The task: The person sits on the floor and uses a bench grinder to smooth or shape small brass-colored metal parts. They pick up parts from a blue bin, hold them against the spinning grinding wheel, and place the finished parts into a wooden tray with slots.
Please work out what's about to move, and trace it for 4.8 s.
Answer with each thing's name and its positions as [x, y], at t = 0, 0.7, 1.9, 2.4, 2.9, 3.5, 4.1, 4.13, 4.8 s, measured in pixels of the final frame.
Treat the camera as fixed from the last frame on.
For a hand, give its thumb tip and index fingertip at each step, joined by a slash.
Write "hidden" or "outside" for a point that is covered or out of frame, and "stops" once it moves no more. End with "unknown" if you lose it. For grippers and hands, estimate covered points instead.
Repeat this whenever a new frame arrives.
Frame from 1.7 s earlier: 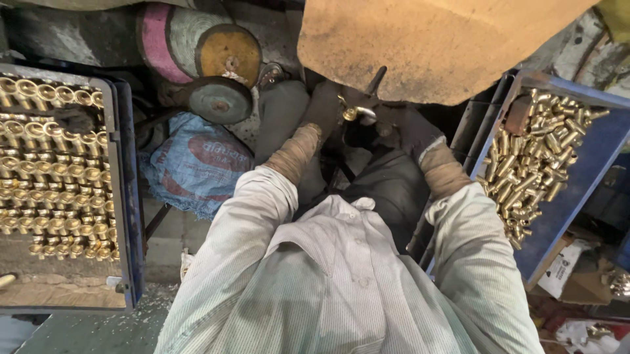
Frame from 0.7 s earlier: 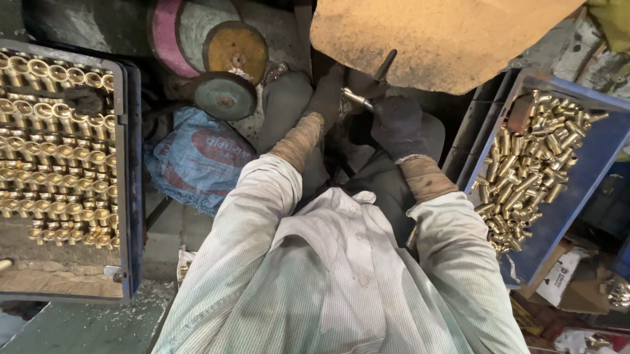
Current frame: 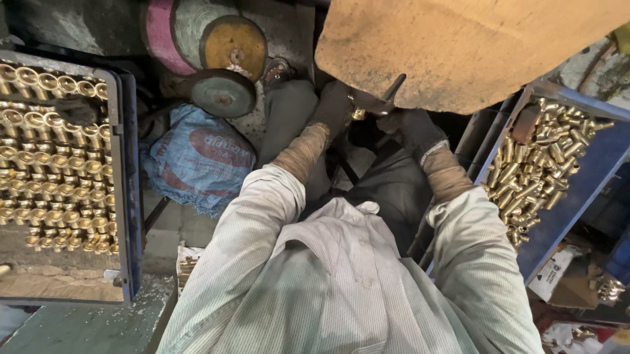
brass tee fitting on a steel rod: [359, 113] [365, 133] [353, 109] [348, 107] [347, 110] [345, 112] [362, 114] [361, 117] [353, 119]
left hand: [343, 76]/[355, 85] [345, 114]/[347, 105] [338, 101]/[338, 92] [326, 99]/[327, 84] [333, 104]/[333, 92] [332, 106]/[338, 91] [339, 89]/[338, 108] [339, 89]/[339, 106] [336, 73]/[338, 107]
right hand: [382, 124]/[386, 122] [396, 157]/[398, 134] [378, 101]/[376, 98] [375, 102]/[379, 90] [380, 96]/[373, 97] [368, 116]/[367, 107] [395, 134]/[393, 120] [390, 141]/[389, 125] [367, 132]/[375, 131]

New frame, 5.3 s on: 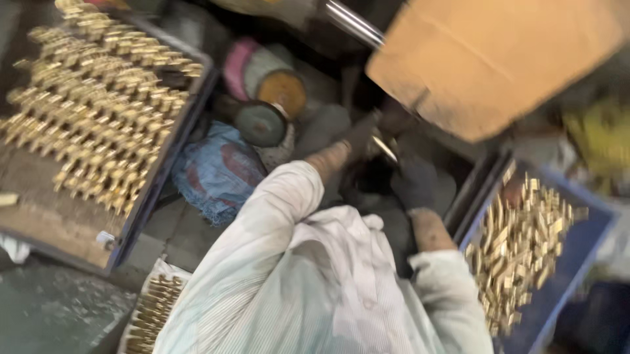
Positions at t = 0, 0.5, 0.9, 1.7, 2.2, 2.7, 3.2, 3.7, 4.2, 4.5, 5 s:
brass tee fitting on a steel rod: [384, 148] [393, 148] [391, 154] [388, 153] [380, 156] [389, 153] [405, 222] [410, 225] [388, 165] [385, 160] [382, 162]
left hand: [378, 119]/[380, 138] [379, 126]/[379, 133] [377, 127]/[381, 137] [374, 135]/[379, 138] [371, 136]/[374, 136] [385, 129]/[383, 136] [433, 201]/[428, 204] [434, 209]/[442, 209] [380, 134]/[377, 141] [378, 133]/[377, 134] [372, 148]/[375, 138]
right hand: [398, 172]/[398, 167] [414, 169]/[415, 149] [408, 169]/[410, 164] [401, 169]/[399, 151] [402, 176]/[396, 168] [395, 176]/[396, 172] [365, 258]/[378, 231] [371, 259]/[385, 232] [392, 184]/[400, 174] [391, 176]/[395, 167] [401, 172]/[398, 168]

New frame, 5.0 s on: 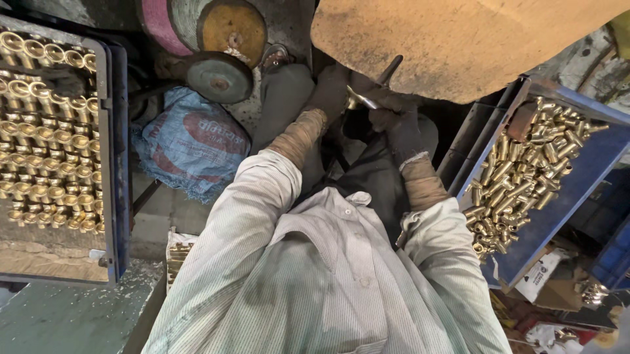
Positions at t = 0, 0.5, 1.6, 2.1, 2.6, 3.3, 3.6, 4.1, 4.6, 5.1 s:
brass tee fitting on a steel rod: [358, 97] [365, 87] [370, 196] [376, 190] [331, 176] [338, 171] [351, 179] [349, 181] [348, 178] [348, 158]
reddish-brown polishing compound block: [521, 121] [521, 121] [521, 121] [521, 121] [521, 121] [500, 142] [387, 113] [359, 108] [405, 119] [477, 120]
left hand: [345, 79]/[348, 65] [348, 67]/[350, 63] [387, 151]/[399, 158] [378, 148]/[385, 141] [335, 140]/[336, 142] [342, 139]/[345, 143] [356, 145]/[359, 150] [357, 145]/[362, 149] [355, 146]/[357, 150] [340, 123]/[346, 129]
right hand: [381, 109]/[378, 102] [386, 117]/[386, 116] [336, 255]/[360, 203] [361, 228]/[387, 201] [505, 152]/[527, 140] [494, 157]/[507, 128] [381, 129]/[385, 105] [357, 112]/[357, 91] [405, 134]/[406, 109] [524, 97]/[527, 95]

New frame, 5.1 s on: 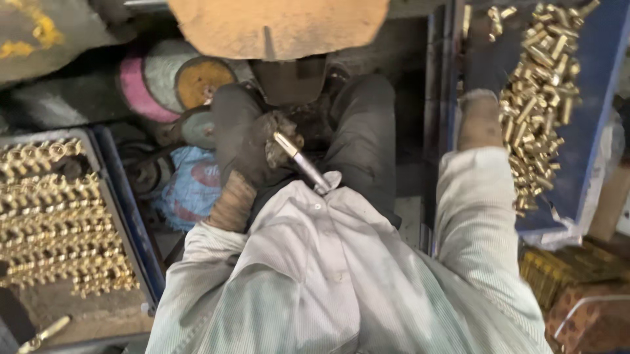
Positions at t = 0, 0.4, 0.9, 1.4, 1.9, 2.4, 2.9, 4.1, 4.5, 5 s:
brass tee fitting on a steel rod: [293, 152] [305, 119] [310, 93] [311, 94] [306, 91] [313, 99] [310, 96] [305, 99] [301, 101] [298, 96]
reddish-brown polishing compound block: [419, 68] [482, 47] stops
left hand: [269, 123]/[282, 127] [271, 92]/[284, 96] [282, 65]/[307, 68] [286, 70]/[303, 82] [283, 71]/[299, 78] [288, 78]/[300, 79] [293, 81]/[303, 82] [277, 74]/[287, 86] [274, 96]/[280, 83] [271, 89]/[268, 77]
right hand: [472, 26]/[476, 22] [325, 144]/[325, 114] [328, 103]/[329, 88] [317, 101]/[312, 90] [315, 102]/[301, 85] [320, 102]/[313, 90] [345, 105]/[324, 100] [317, 113]/[321, 95] [337, 92]/[330, 88] [325, 86]/[320, 85]

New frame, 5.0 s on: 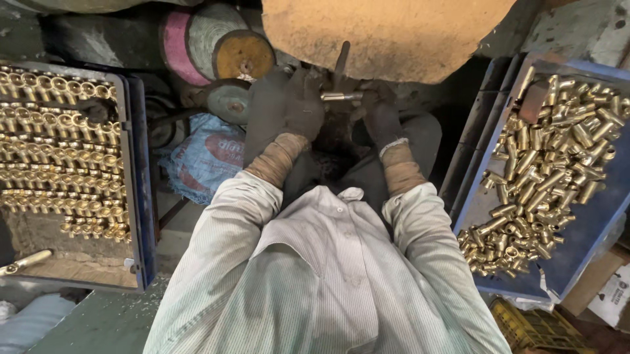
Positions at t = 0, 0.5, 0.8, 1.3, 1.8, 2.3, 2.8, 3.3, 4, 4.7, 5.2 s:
brass tee fitting on a steel rod: [338, 96] [337, 93] [339, 97] [335, 99] [335, 100] [334, 97] [332, 101] [343, 97] [346, 108] [349, 109] [351, 111]
left hand: [315, 84]/[315, 70] [316, 82]/[317, 66] [316, 74]/[319, 69] [311, 91]/[309, 72] [315, 92]/[314, 73] [313, 91]/[313, 70] [308, 76]/[309, 64] [326, 78]/[329, 69] [327, 68]/[342, 76] [333, 73]/[346, 88] [341, 86]/[341, 80]
right hand: [366, 93]/[361, 90] [364, 94]/[364, 90] [365, 94]/[363, 92] [367, 90]/[361, 94] [368, 95]/[365, 94] [365, 92]/[364, 88] [356, 102]/[356, 100] [356, 99]/[361, 85] [360, 137]/[364, 114] [369, 121]/[385, 113] [379, 132]/[369, 122]

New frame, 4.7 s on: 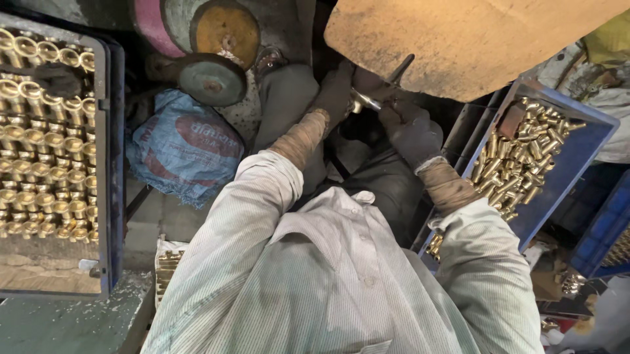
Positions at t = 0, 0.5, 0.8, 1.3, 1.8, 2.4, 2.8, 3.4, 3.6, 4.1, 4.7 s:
brass tee fitting on a steel rod: [361, 100] [363, 103] [363, 101] [357, 96] [349, 95] [353, 96] [372, 107] [362, 96] [359, 91] [354, 97] [359, 99]
left hand: [347, 62]/[354, 79] [356, 77]/[353, 71] [348, 76]/[348, 76] [347, 74]/[345, 73] [345, 67]/[341, 74] [346, 67]/[342, 70] [359, 70]/[358, 90] [339, 77]/[339, 65] [338, 67]/[339, 65] [337, 83]/[336, 74] [345, 87]/[346, 70]
right hand: [385, 114]/[401, 109] [392, 126]/[382, 116] [397, 126]/[395, 107] [374, 96]/[373, 91] [370, 88]/[366, 89] [366, 92]/[366, 87] [397, 130]/[406, 112] [382, 109]/[385, 97] [379, 107]/[382, 97] [384, 106]/[378, 100] [394, 103]/[392, 108]

